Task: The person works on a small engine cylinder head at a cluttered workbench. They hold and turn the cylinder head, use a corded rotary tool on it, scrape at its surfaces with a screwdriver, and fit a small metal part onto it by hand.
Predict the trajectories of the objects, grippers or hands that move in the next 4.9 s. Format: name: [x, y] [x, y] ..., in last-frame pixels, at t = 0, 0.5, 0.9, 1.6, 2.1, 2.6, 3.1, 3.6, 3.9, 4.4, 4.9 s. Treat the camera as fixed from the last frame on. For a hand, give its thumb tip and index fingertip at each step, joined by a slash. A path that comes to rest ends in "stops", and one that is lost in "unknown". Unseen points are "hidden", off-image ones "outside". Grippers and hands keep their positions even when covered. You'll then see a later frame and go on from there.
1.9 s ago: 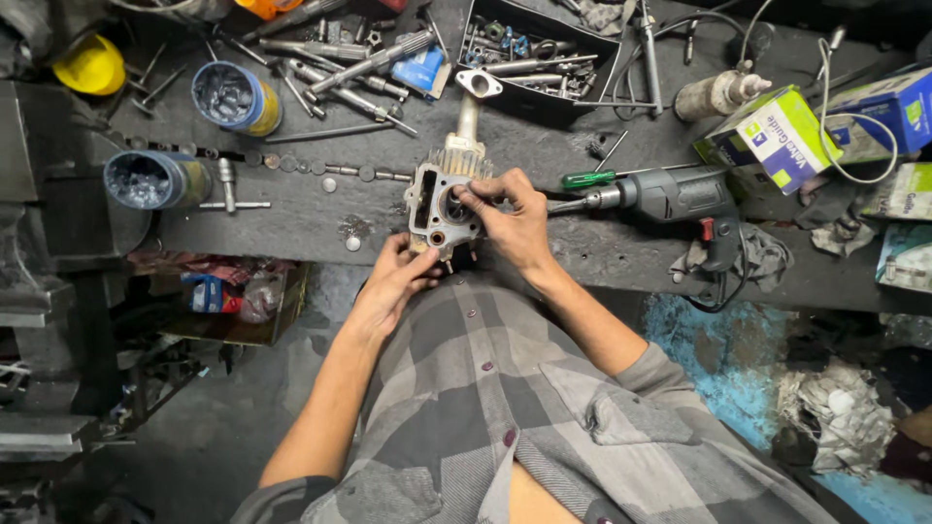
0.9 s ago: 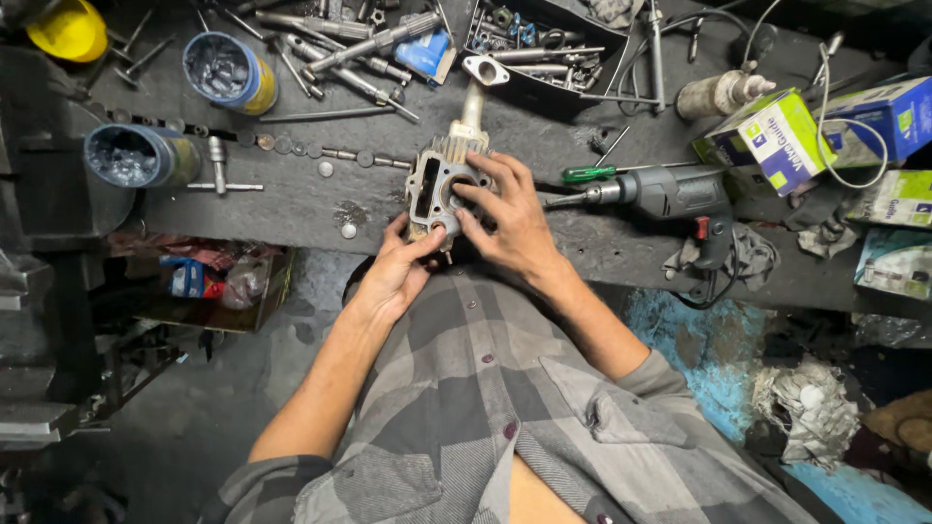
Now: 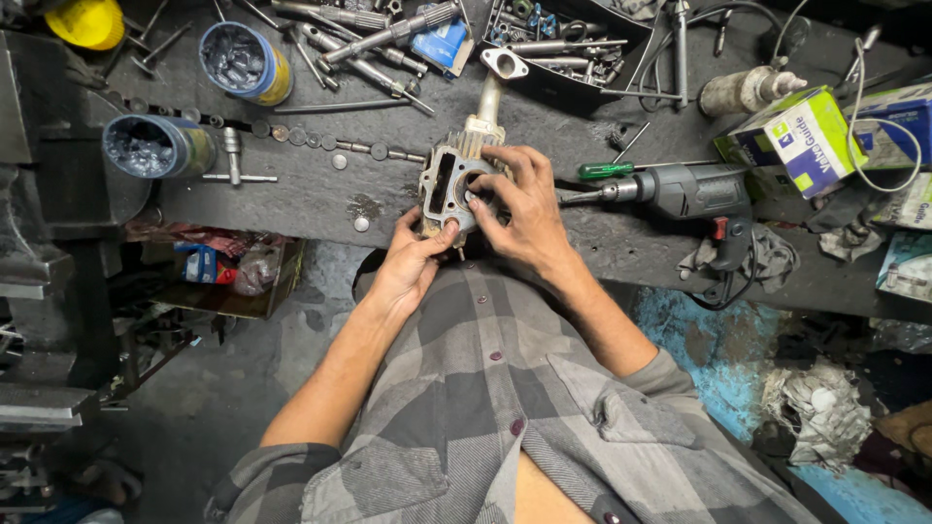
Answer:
metal engine cylinder head with intake pipe: [460, 186] [459, 186] [467, 177] [458, 185] [458, 185] [446, 181] [425, 156] [401, 144] [409, 145] stops
grey corded electric drill: [693, 192] [693, 192] [693, 192] [693, 192] [693, 192] [693, 192] [693, 192] [675, 180] [667, 178] [694, 209] [632, 292]
long thin drill bit: [580, 198] [580, 198] [580, 198] [580, 198] [580, 198] [580, 198] [580, 198] [560, 180] [549, 171] [529, 206] [529, 178]
left hand: [451, 226]/[429, 203] [448, 228]/[424, 202] [451, 220]/[429, 191] [391, 208]/[379, 185] [406, 135]/[409, 116] [450, 75]/[467, 94] [306, 30]/[329, 40] [302, 181]/[278, 165] [357, 252]/[315, 252] [594, 236]/[592, 196] [565, 196]/[593, 201]
right hand: [479, 206]/[481, 186] [476, 204]/[483, 181] [854, 76]/[856, 27] [635, 50]/[644, 19] [524, 214]/[519, 198] [485, 248]/[486, 233] [601, 235]/[617, 221] [673, 206]/[726, 162] [674, 198]/[714, 158] [674, 218]/[731, 173] [599, 280]/[611, 243]

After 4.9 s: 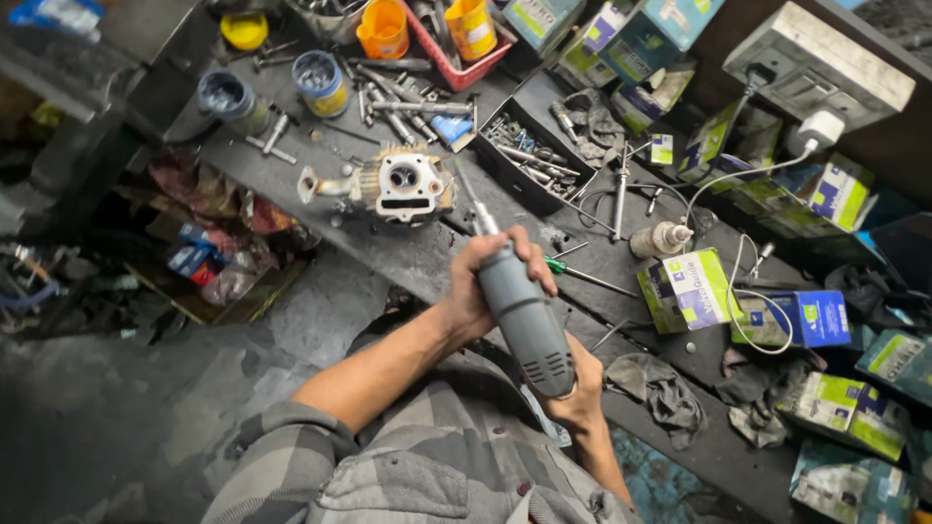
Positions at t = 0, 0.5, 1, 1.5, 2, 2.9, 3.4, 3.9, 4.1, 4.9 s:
grey corded electric drill: [521, 317] [522, 277] [529, 285] [524, 292] [514, 320] [500, 241] [467, 256] [461, 254] [465, 256] [460, 246]
long thin drill bit: [466, 183] [462, 159] [540, 154] [546, 174] [524, 108] hidden hidden hidden hidden hidden
thick metal cutter bit: [564, 121] [564, 121] [564, 121] [564, 121] [564, 121] [564, 121] [564, 109] [475, 202] [462, 205] [443, 227]
left hand: [499, 237]/[523, 258] [487, 200]/[511, 224] [550, 200]/[544, 229] [546, 211]/[535, 235] [549, 104]/[549, 108] [521, 258]/[528, 217] [489, 246]/[485, 222] [492, 252]/[487, 229] [491, 254]/[488, 223] [465, 233]/[461, 242]
right hand: [522, 370]/[541, 334] [528, 339]/[593, 328] [504, 370]/[530, 340] [498, 377]/[526, 354] [508, 389]/[531, 360] [543, 271]/[535, 246] [557, 122]/[579, 116] [489, 193]/[490, 194] [475, 222]/[478, 207] [468, 301]/[504, 251]

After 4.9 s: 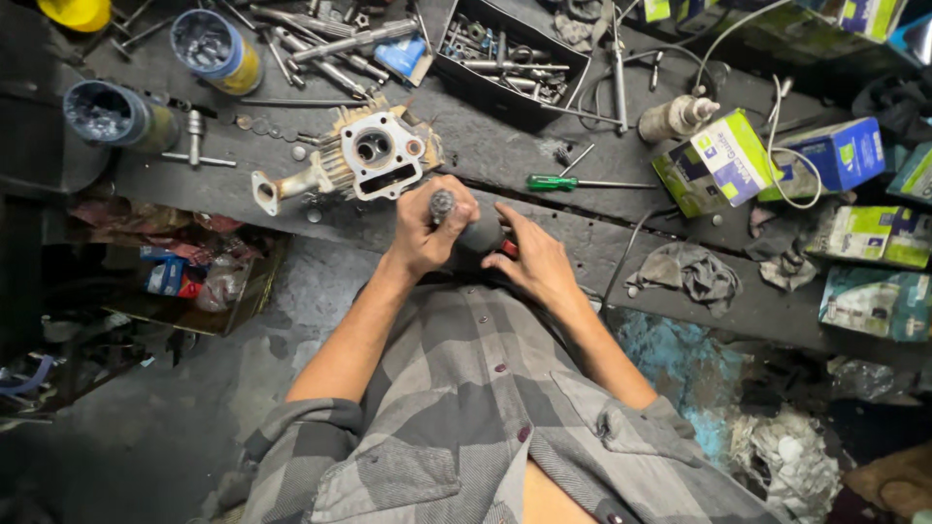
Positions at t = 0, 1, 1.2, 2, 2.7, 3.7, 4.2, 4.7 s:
thick metal cutter bit: [441, 205] [417, 203] [418, 208] [426, 197] [430, 182] [442, 173] [436, 186] [444, 178]
drill chuck key: [574, 159] [574, 159] [574, 159] [574, 159] [573, 157] [480, 190] hidden hidden
left hand: [467, 203]/[464, 211] [451, 205]/[449, 208] [453, 207]/[451, 210] [478, 198]/[470, 209] [479, 186]/[474, 196] [482, 218]/[460, 161] [501, 207]/[455, 154] [494, 216]/[456, 164]
right hand: [484, 259]/[506, 193] [496, 249]/[494, 218] [494, 248]/[493, 218] [495, 247]/[492, 218] [550, 171]/[564, 161] [479, 199]/[492, 167] [463, 91]/[460, 70] [436, 114]/[420, 110]

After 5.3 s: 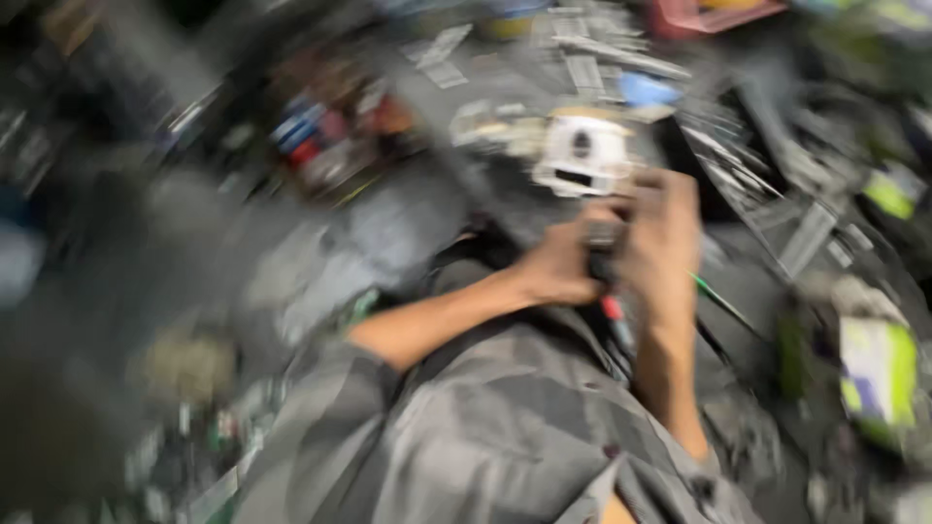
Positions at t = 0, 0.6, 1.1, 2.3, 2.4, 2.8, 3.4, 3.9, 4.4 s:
grey corded electric drill: [604, 284] [615, 259] [626, 258] [613, 279] [617, 280] [620, 284] [627, 283] [623, 283] [605, 274]
thick metal cutter bit: [599, 237] [634, 202] hidden hidden [609, 225] [582, 222] [576, 224] [595, 226] [542, 230]
left hand: [612, 286]/[621, 226] [652, 267]/[623, 175] [662, 258]/[631, 171] [631, 265]/[625, 220] [633, 265]/[617, 232] [613, 268]/[596, 236] [610, 269]/[590, 241] [605, 293]/[604, 240] [589, 265]/[609, 238]
right hand: [645, 183]/[638, 184] [682, 150]/[681, 137] [677, 141]/[673, 125] [812, 196]/[793, 164] [735, 179]/[721, 158] [890, 267]/[796, 225] [760, 219]/[747, 190] [653, 278]/[649, 264] [728, 221]/[750, 200]

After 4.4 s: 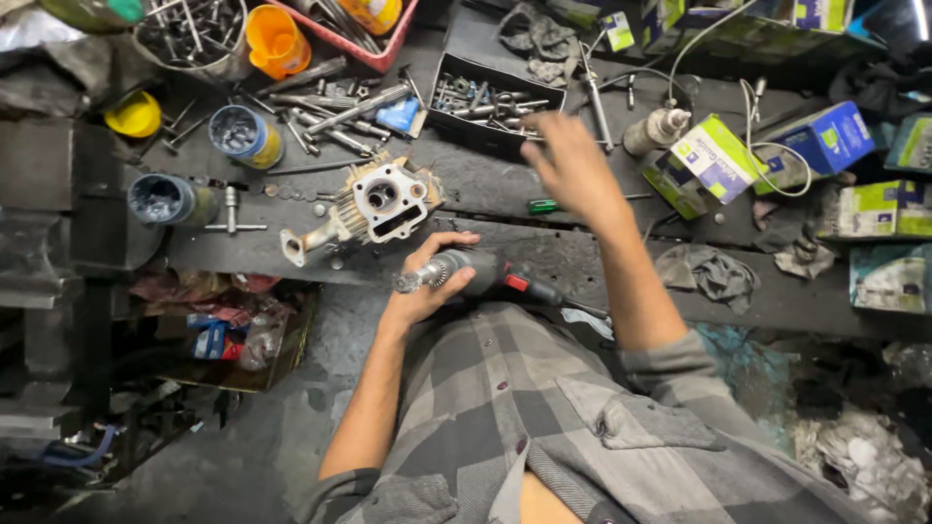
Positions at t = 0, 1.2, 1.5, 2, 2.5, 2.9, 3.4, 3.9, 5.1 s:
metal engine cylinder head with intake pipe: [384, 202] [384, 202] [384, 202] [384, 202] [384, 202] [384, 202] [384, 202] [383, 198] [450, 235]
grey corded electric drill: [481, 272] [556, 252] stops
thick metal cutter bit: [412, 279] [485, 161] stops
flat metal scraper blade: hidden hidden hidden hidden hidden hidden hidden [541, 226] [465, 246]
left hand: [470, 272]/[466, 240] [525, 222]/[499, 211] [509, 235]/[509, 218] [403, 264]/[404, 251] [387, 287]/[389, 273] [385, 302]/[386, 289] [405, 258]/[402, 245] [386, 250]/[322, 168] [461, 283]/[399, 240]
right hand: [525, 161]/[524, 134] [595, 286]/[585, 244] [704, 185]/[695, 174] [742, 115]/[751, 84] [619, 98]/[626, 78] [610, 90]/[609, 74] [719, 171]/[705, 157] [553, 234]/[541, 224] [471, 243]/[478, 231]

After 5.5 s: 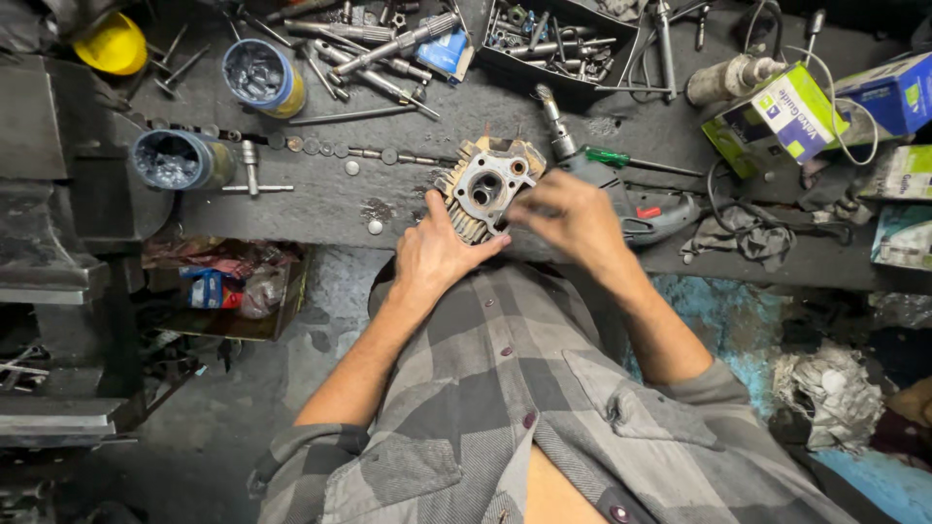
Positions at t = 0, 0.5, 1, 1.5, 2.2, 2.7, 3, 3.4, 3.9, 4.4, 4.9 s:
metal engine cylinder head with intake pipe: [486, 186] [485, 187] [475, 194] [478, 195] [476, 195] [474, 196] [462, 186] [449, 179] stops
flat metal scraper blade: [507, 215] [504, 221] [519, 202] [498, 175] [518, 193] [509, 161] [498, 176] [484, 196] [480, 186] stops
left hand: [506, 242]/[436, 202] [469, 249]/[433, 197] [434, 147]/[409, 111] [444, 148]/[434, 114] [446, 188]/[425, 157] [448, 195]/[421, 191] [438, 175]/[417, 171] [465, 171]/[435, 135] [463, 169]/[455, 129] stops
right hand: [516, 209]/[524, 196] [519, 213]/[525, 196] [520, 210]/[522, 193] [515, 191]/[513, 177] [523, 191]/[520, 173] [523, 178]/[520, 163] [527, 162]/[529, 139] [498, 196]/[499, 183] [484, 192]/[489, 179] stops

